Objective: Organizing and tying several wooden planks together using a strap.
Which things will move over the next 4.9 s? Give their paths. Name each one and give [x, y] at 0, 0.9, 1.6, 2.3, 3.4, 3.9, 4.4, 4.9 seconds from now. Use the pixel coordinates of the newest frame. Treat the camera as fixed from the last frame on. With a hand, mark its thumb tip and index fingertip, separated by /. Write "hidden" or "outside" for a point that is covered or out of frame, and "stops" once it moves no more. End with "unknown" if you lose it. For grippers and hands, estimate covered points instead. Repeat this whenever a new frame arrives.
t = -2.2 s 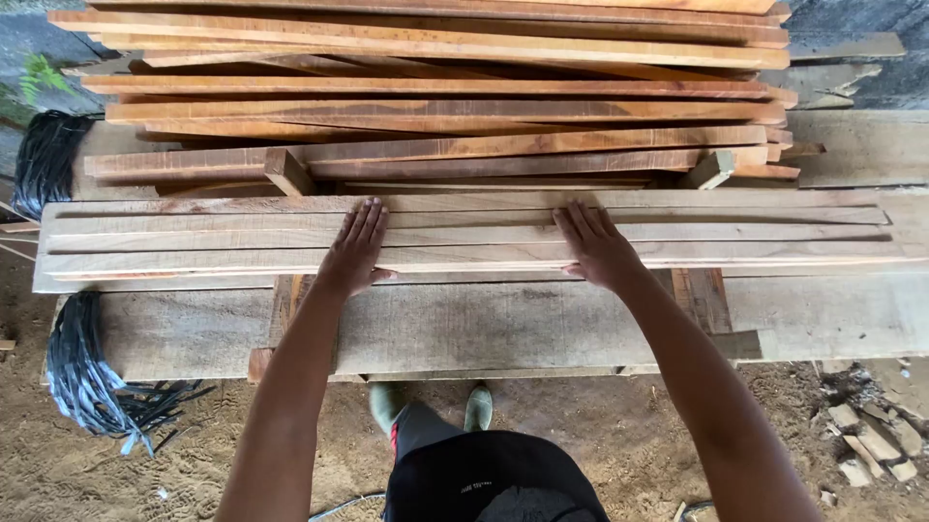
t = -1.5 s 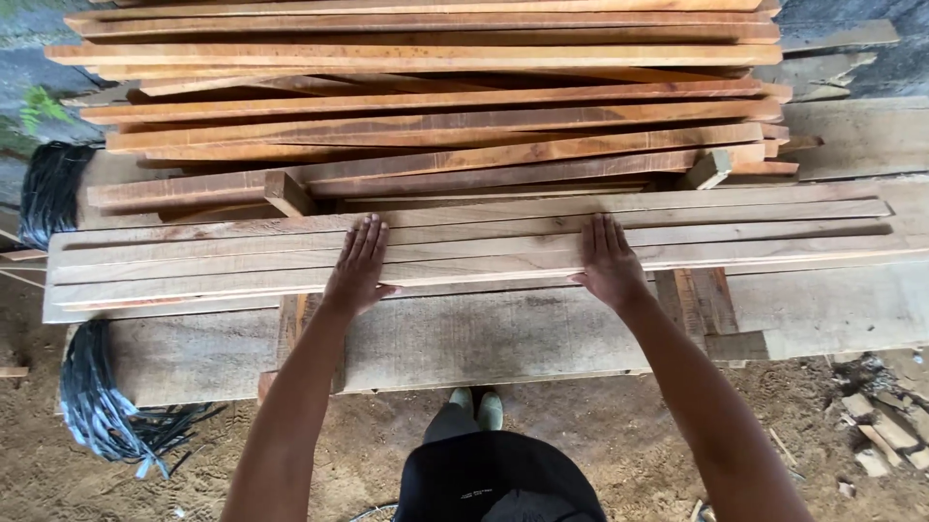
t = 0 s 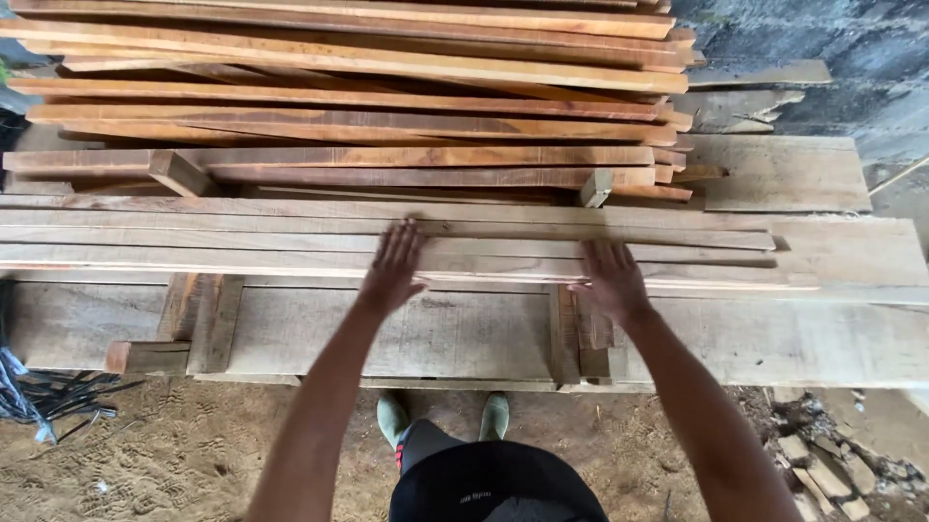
long pale wooden plank: [370, 264] [370, 264] [370, 264] [370, 264] [370, 264] [370, 264] [370, 264] [381, 282]
left hand: [419, 287]/[420, 229] [464, 290]/[480, 232] [467, 289]/[484, 232] [379, 290]/[384, 226] [292, 295]/[283, 227] [292, 295]/[288, 226] [287, 284]/[283, 223] [270, 278]/[288, 238]
right hand: [571, 287]/[579, 238] [587, 296]/[592, 240] [553, 294]/[561, 226] [489, 295]/[495, 224] [436, 292]/[440, 231] [435, 288]/[442, 231] [473, 291]/[459, 233] [481, 295]/[457, 243]

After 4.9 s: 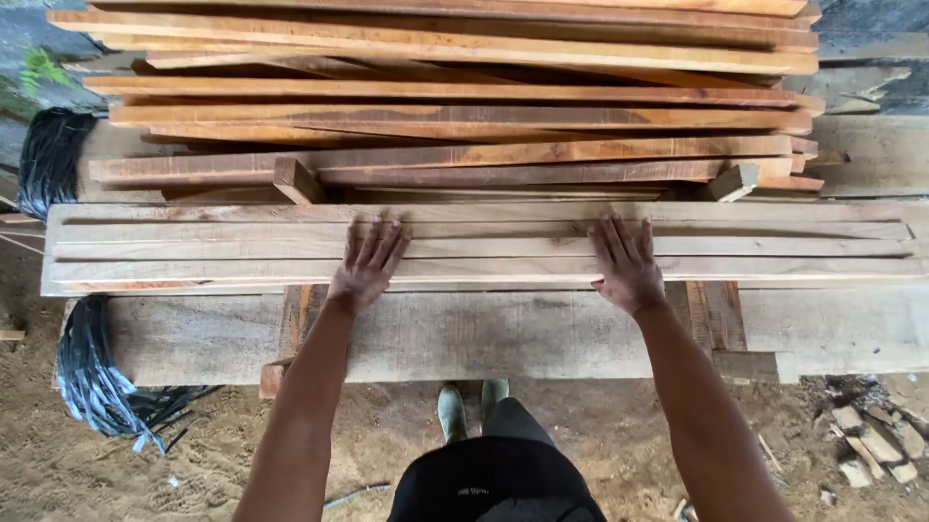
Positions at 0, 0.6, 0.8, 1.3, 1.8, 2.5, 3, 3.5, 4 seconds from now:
long pale wooden plank: [502, 270] [508, 271] [510, 274] [511, 289] [504, 305] [509, 306] [509, 313] stops
left hand: [381, 270]/[409, 230] [382, 254]/[408, 234] [382, 260]/[408, 238] [386, 276]/[402, 257] [380, 295]/[400, 275] [383, 310]/[393, 293] [392, 316]/[390, 314] [477, 323]/[480, 313] [381, 342]/[377, 314]
right hand: [600, 277]/[588, 227] [605, 275]/[591, 223] [606, 281]/[593, 228] [608, 297]/[598, 241] [608, 312]/[602, 270] [613, 317]/[608, 293] [605, 325]/[607, 312] [515, 327]/[516, 311] [626, 337]/[633, 305]

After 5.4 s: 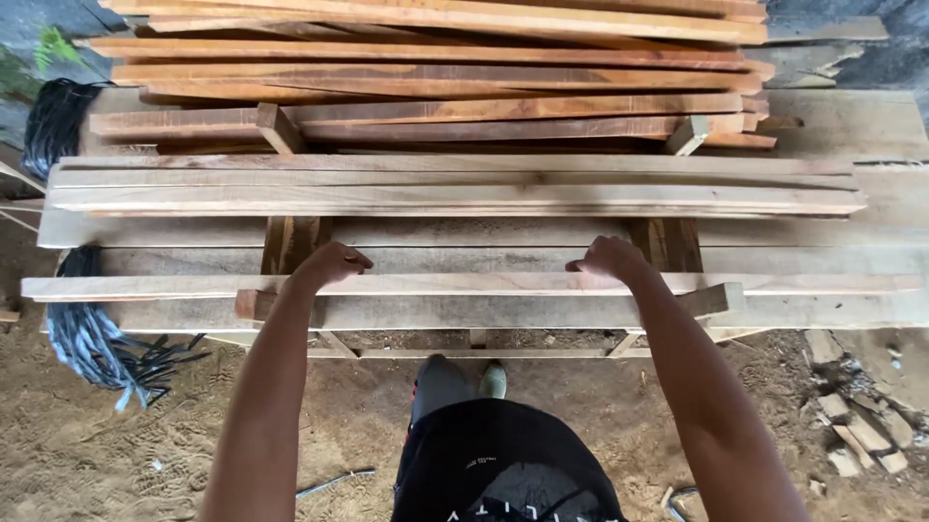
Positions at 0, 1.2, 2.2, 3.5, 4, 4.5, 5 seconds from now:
long pale wooden plank: [467, 197] [470, 209] [470, 219] [456, 223] [459, 223] [459, 233] [454, 263]
left hand: [364, 272]/[370, 266] [353, 207]/[347, 225] [358, 217]/[345, 234] [360, 221]/[357, 217] [367, 218]/[345, 221] [364, 228]/[343, 229] [360, 259]/[342, 260]
right hand: [576, 264]/[589, 266] [610, 196]/[603, 215] [610, 199]/[605, 221] [556, 213]/[566, 215] [539, 222]/[565, 226] [543, 235]/[567, 235] [548, 262]/[572, 259]

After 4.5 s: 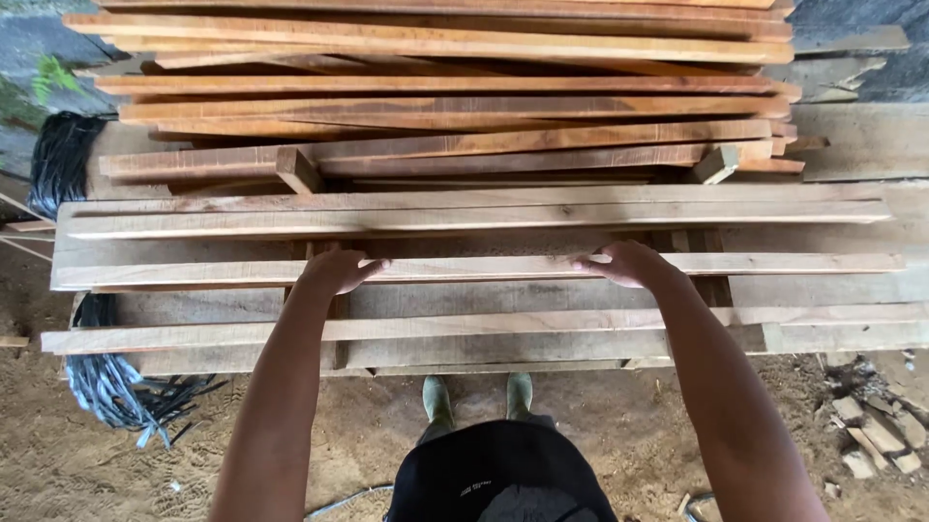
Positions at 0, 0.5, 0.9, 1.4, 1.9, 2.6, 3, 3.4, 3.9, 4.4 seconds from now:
long pale wooden plank: [491, 267] [486, 298] [485, 310] [485, 311] [485, 305] [487, 302] [493, 300] [493, 315] [483, 308] [483, 302]
left hand: [392, 261]/[367, 258] [387, 291]/[366, 290] [383, 301]/[365, 301] [395, 306]/[366, 300] [442, 336]/[436, 295] [356, 333]/[351, 297] [352, 336]/[345, 300] [401, 356]/[376, 310] [458, 282]/[435, 302] [458, 279]/[432, 296]
right hand: [573, 264]/[595, 261] [578, 292]/[599, 284] [580, 305]/[597, 294] [581, 331]/[597, 290] [555, 334]/[553, 292] [640, 329]/[636, 287] [648, 324]/[646, 287] [584, 346]/[597, 298] [519, 290]/[552, 313] [513, 286]/[545, 304]

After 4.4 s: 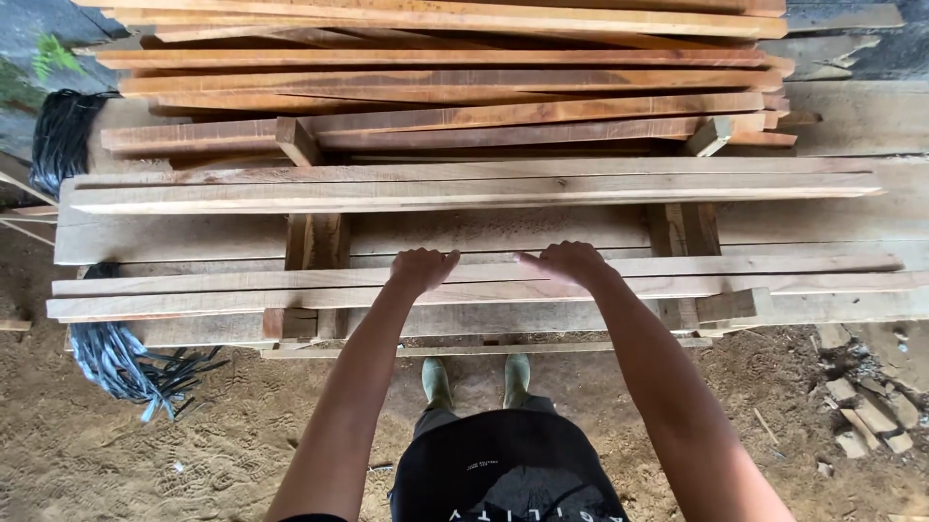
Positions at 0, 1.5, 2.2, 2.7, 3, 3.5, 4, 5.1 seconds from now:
pale wooden plank with knot: [486, 190] [490, 194] [489, 197] [495, 204] [498, 207] [492, 210] [492, 216] [490, 229]
left hand: [458, 254]/[433, 273] [393, 192]/[396, 213] [394, 190]/[397, 212] [395, 202]/[399, 221] [395, 201]/[397, 220] [395, 209]/[363, 222] [375, 241]/[373, 219] [378, 253]/[377, 235]
right hand: [513, 260]/[546, 280] [616, 184]/[612, 203] [615, 185]/[606, 203] [620, 191]/[609, 207] [621, 197]/[611, 212] [634, 202]/[669, 203] [587, 237]/[582, 206] [586, 239]/[582, 218]

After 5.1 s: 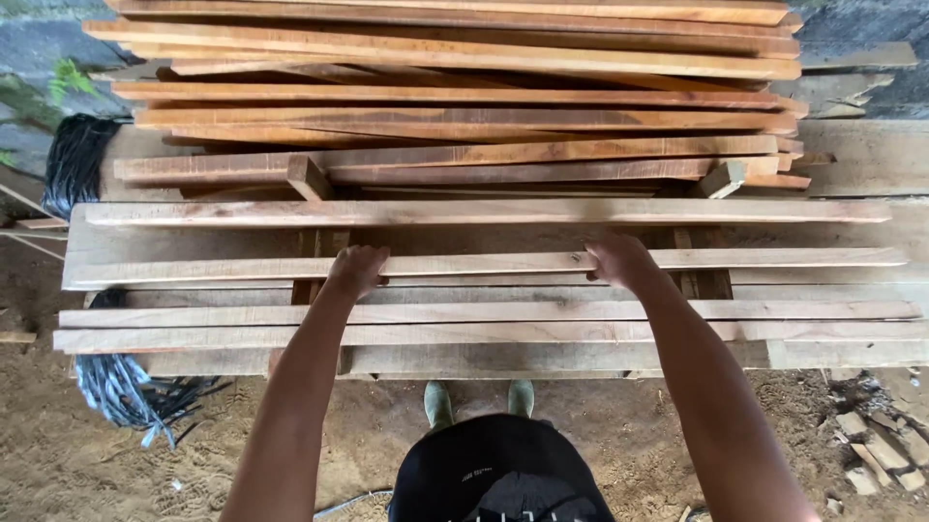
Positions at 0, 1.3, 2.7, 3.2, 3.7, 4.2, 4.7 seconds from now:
pale wooden plank with knot: [493, 264] [483, 283] [476, 288] stops
left hand: [380, 279]/[380, 261] [378, 274]/[363, 286] [356, 274]/[343, 297] [360, 275]/[346, 296] [432, 284]/[417, 301] [421, 282]/[409, 300] [354, 275]/[353, 294]
right hand: [590, 273]/[585, 251] [591, 272]/[601, 285] [589, 274]/[608, 297] [590, 269]/[611, 293] [564, 290]/[575, 298] [529, 280]/[548, 296] [539, 280]/[553, 299]

